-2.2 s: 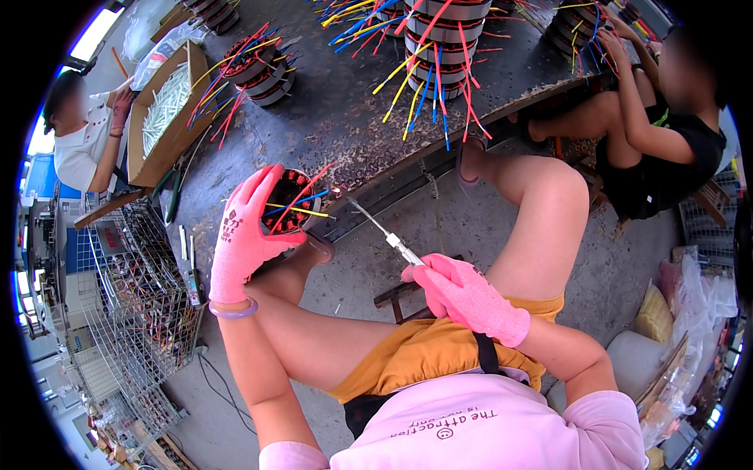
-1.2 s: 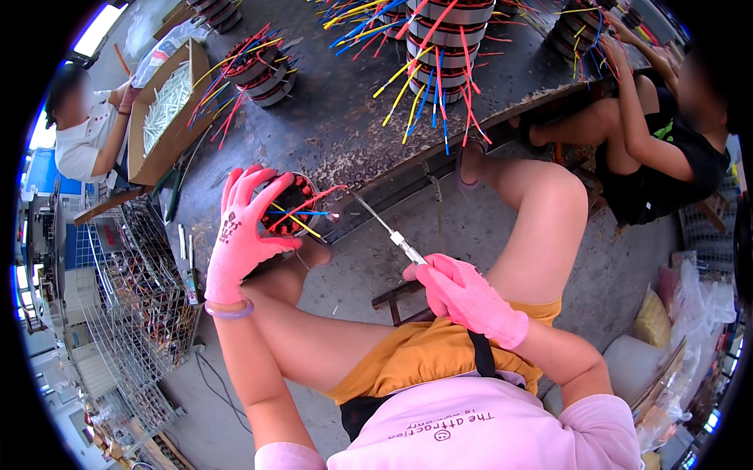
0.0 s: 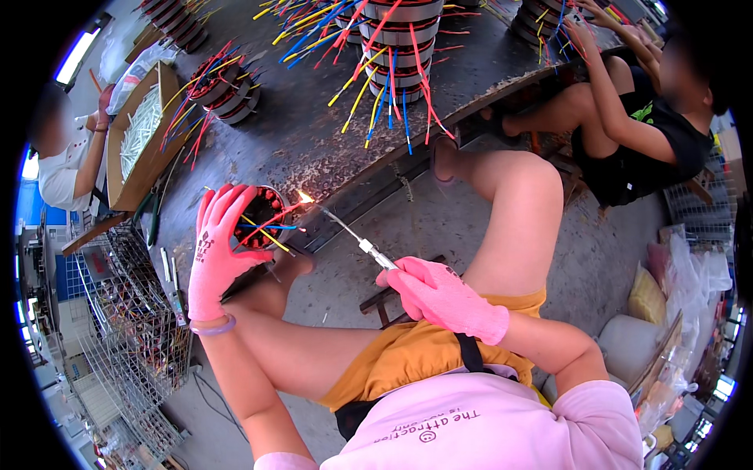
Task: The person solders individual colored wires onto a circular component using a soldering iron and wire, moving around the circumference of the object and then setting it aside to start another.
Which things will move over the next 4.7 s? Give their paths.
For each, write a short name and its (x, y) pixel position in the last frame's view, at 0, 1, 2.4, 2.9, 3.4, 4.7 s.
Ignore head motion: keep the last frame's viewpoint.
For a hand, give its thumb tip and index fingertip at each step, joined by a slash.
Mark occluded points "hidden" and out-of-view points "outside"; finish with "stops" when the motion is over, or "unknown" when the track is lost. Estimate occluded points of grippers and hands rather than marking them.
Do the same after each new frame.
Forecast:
gas soldering torch: (367, 247) (370, 247) (369, 245) (368, 246) (367, 245) (411, 240)
round stator with colored wires: (259, 219) (258, 218) (255, 219) hidden hidden (151, 115)
right hand: (391, 273)/(382, 286) (395, 274)/(386, 285) (394, 274)/(383, 285) (392, 276)/(387, 291) (390, 273)/(383, 287) (444, 277)/(423, 284)

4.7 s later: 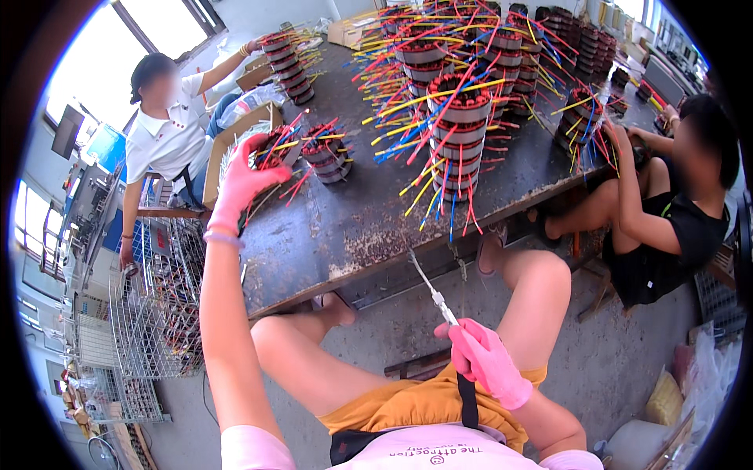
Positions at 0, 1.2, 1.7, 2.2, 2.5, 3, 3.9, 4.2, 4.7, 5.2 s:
gas soldering torch: (439, 300) (518, 271) (517, 274) (419, 304) (418, 304) (412, 309) (404, 309) stops
round stator with colored wires: (273, 150) (315, 129) stops
round stator with colored wires: (459, 101) (440, 71) (401, 109) (329, 246) stops
left hand: (286, 175)/(268, 141) (461, 109)/(428, 55) (424, 148)/(383, 76) (338, 270)/(325, 218) (355, 264)/(326, 215) (336, 272)/(321, 219) (336, 272)/(325, 219) unknown
right hand: (456, 331)/(441, 337) (530, 311)/(503, 313) (529, 314)/(503, 316) (436, 329)/(427, 337) (432, 328)/(424, 336) (426, 332)/(420, 343) (420, 332)/(414, 345) stops

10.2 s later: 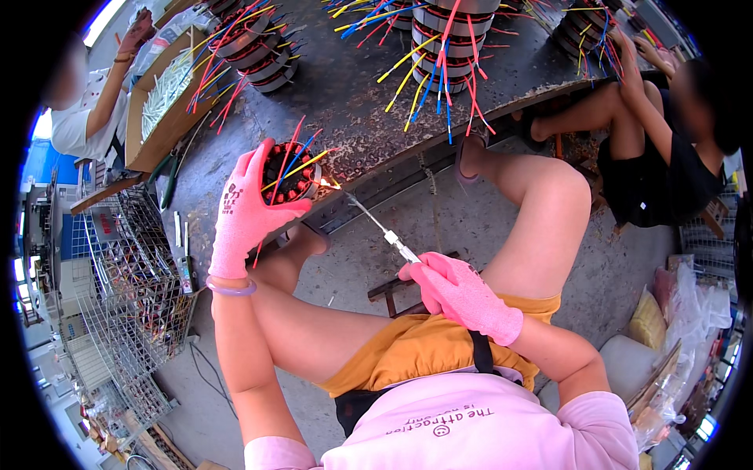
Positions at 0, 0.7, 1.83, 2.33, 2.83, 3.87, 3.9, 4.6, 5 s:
left hand: (303, 205)/(271, 139) (302, 204)/(271, 138) (302, 204)/(270, 138) (301, 208)/(281, 140) (303, 208)/(285, 141) stops

